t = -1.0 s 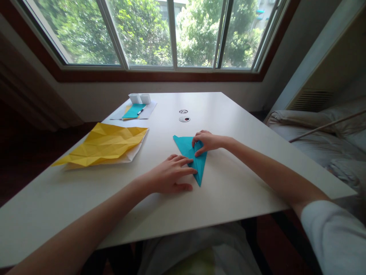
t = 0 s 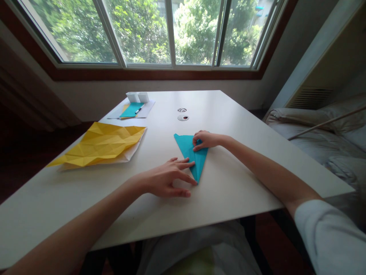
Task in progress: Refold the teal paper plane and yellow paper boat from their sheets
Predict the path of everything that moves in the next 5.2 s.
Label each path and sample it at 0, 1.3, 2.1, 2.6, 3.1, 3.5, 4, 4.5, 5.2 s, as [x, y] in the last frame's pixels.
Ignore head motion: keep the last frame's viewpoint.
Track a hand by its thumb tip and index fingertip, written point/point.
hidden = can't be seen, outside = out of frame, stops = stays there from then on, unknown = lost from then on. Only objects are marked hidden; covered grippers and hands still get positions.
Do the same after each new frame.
left hand: [189, 197]/[197, 186] [191, 201]/[201, 188] [191, 195]/[198, 186] [189, 193]/[198, 185] [187, 192]/[200, 185] [188, 194]/[200, 190] [187, 195]/[202, 185] [188, 200]/[199, 185] [190, 208]/[199, 186]
right hand: [194, 152]/[196, 148] [194, 152]/[196, 148] [194, 152]/[194, 147] [198, 157]/[195, 156] [201, 177]/[198, 173] [199, 176]/[198, 174] [199, 177]/[196, 162] [197, 158]/[197, 143] [206, 132]/[214, 124]

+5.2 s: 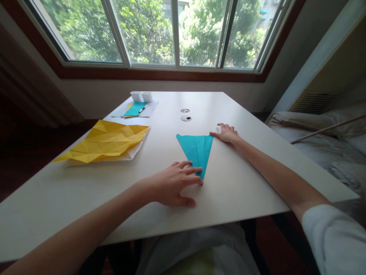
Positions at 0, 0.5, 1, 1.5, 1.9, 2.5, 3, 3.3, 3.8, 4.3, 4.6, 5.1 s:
teal folded paper plane: [197, 154] [196, 153] [196, 148] [207, 162] [213, 168] [210, 158] [205, 158] [198, 157] [200, 156] [213, 146] [210, 148] [205, 150]
left hand: [195, 207]/[203, 186] [199, 208]/[202, 185] [190, 170]/[191, 166] [186, 164]/[191, 159] [192, 172]/[196, 166] [193, 170]/[195, 160] [197, 168]/[197, 163] [180, 154]/[183, 151] [178, 158]/[182, 163] [185, 167]/[193, 162] [182, 168]/[191, 161] [169, 172]/[183, 166]
right hand: [209, 132]/[218, 125] [207, 150]/[200, 141] [208, 156]/[203, 155] [204, 160]/[205, 160] [214, 161]/[215, 150] [213, 142]/[215, 141] [205, 149]/[206, 148] [204, 150]/[202, 154] [204, 163]/[199, 164] [195, 170]/[188, 153] [200, 158]/[197, 145] [211, 148]/[210, 137]

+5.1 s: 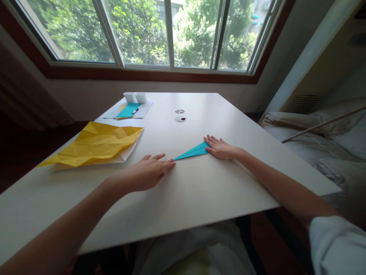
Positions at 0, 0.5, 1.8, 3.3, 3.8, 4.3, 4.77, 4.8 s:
teal folded paper plane: [199, 150] [198, 152] [195, 155] [204, 145] [205, 145] stops
left hand: [163, 173]/[177, 166] [174, 159]/[180, 160] [170, 162]/[174, 165] [179, 169]/[189, 171] [180, 170]/[190, 169] [180, 173]/[187, 175] [182, 169]/[193, 169] [182, 169]/[193, 169]

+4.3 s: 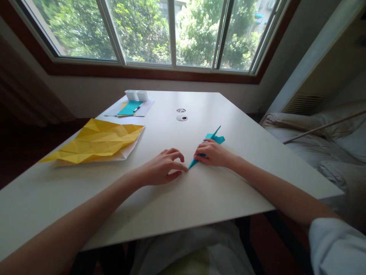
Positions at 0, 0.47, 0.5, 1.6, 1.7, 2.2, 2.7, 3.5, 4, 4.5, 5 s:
teal folded paper plane: [207, 144] [208, 144] [209, 144] [211, 144] [211, 145] [211, 144] [209, 148] [212, 160] [212, 160] [213, 160] [194, 150]
left hand: [180, 172]/[187, 174] [183, 169]/[194, 168] [183, 169]/[194, 168] [178, 166]/[187, 171] [178, 166]/[186, 172] [181, 167]/[193, 166] [182, 169]/[192, 170] [200, 196]/[208, 184] [202, 197]/[212, 186] [202, 196]/[213, 187] [192, 183]/[198, 172]
right hand: [195, 158]/[197, 159] [194, 158]/[197, 158] [194, 157]/[197, 158] [194, 156]/[196, 157] [194, 156]/[196, 157] [194, 156]/[195, 157] [216, 136]/[213, 136] [207, 143]/[206, 143] [209, 141]/[206, 141] [209, 140]/[206, 139] [199, 160]/[188, 150]

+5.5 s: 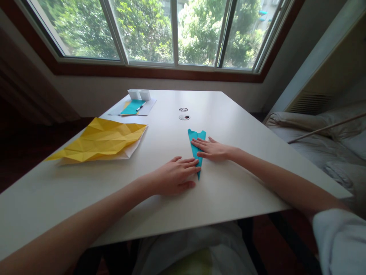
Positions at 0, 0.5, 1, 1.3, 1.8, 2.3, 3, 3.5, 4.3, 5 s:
teal folded paper plane: [197, 150] [196, 149] [196, 149] [198, 149] [198, 149] [200, 139] [189, 149] [189, 148] [189, 148] [184, 159]
left hand: [194, 184]/[202, 171] [192, 180]/[194, 173] [174, 161]/[180, 150] [176, 160]/[180, 150] [175, 157]/[183, 155] [172, 149]/[173, 148] [181, 161]/[172, 166] [182, 161]/[175, 166] [183, 161]/[175, 166] [186, 153]/[177, 158]
right hand: [197, 156]/[190, 143] [194, 144]/[192, 132] [209, 154]/[206, 140] [209, 153]/[206, 140] [209, 153]/[206, 141] [216, 142]/[216, 141] [202, 159]/[196, 147] [202, 150]/[198, 140] [194, 171]/[188, 154] [194, 176]/[185, 161]

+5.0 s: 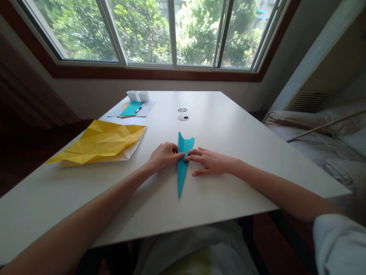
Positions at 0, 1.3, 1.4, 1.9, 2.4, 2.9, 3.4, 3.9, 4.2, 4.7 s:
teal folded paper plane: [183, 159] [183, 156] [184, 152] [193, 147] [195, 148] [194, 153] [198, 155] stops
left hand: [185, 154]/[176, 158] [185, 160]/[179, 160] [184, 161]/[178, 162] [177, 162]/[180, 160] [180, 169]/[185, 167] [182, 173]/[190, 169] [191, 185]/[199, 175] [191, 191]/[200, 171] [186, 195]/[200, 176] [187, 198]/[199, 184]
right hand: [193, 176]/[184, 161] [196, 161]/[187, 153] [197, 159]/[189, 151] [202, 147]/[192, 140] [201, 148]/[197, 149] [201, 148]/[196, 148] [201, 145]/[198, 143] [198, 156]/[189, 152] [197, 159]/[189, 148] unknown

